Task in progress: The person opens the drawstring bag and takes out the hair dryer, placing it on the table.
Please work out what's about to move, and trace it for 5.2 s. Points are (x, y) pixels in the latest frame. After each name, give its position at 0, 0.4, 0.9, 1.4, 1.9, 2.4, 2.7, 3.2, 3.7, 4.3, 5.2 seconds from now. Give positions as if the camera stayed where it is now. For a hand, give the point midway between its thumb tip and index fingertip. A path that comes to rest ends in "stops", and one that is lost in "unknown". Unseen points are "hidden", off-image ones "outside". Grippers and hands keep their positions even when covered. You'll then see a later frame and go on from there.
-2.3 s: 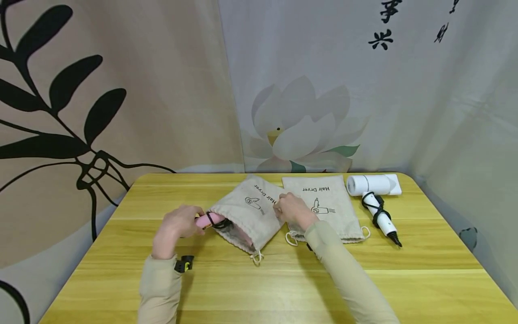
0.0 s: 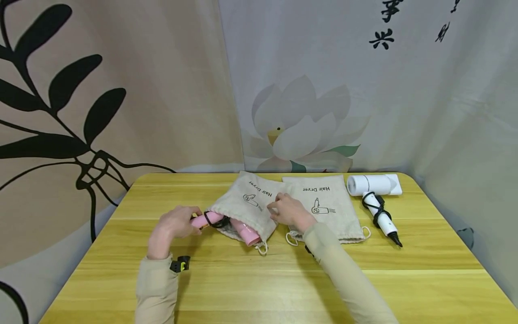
right hand: (264, 213) (264, 212) (260, 206) (252, 204) (252, 205) (253, 206) (253, 206) (253, 206) (257, 210) (258, 213) (256, 216)

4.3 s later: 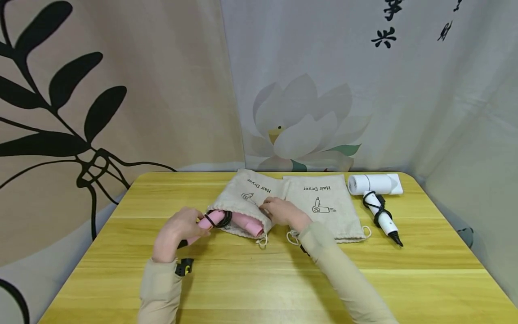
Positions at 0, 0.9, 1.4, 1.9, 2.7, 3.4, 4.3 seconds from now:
pink hair dryer with black cord: (231, 218) (232, 222) (233, 223) (235, 225) (236, 236) (229, 203) (195, 188)
left hand: (202, 227) (197, 228) (197, 228) (198, 231) (198, 235) (194, 215) (178, 212)

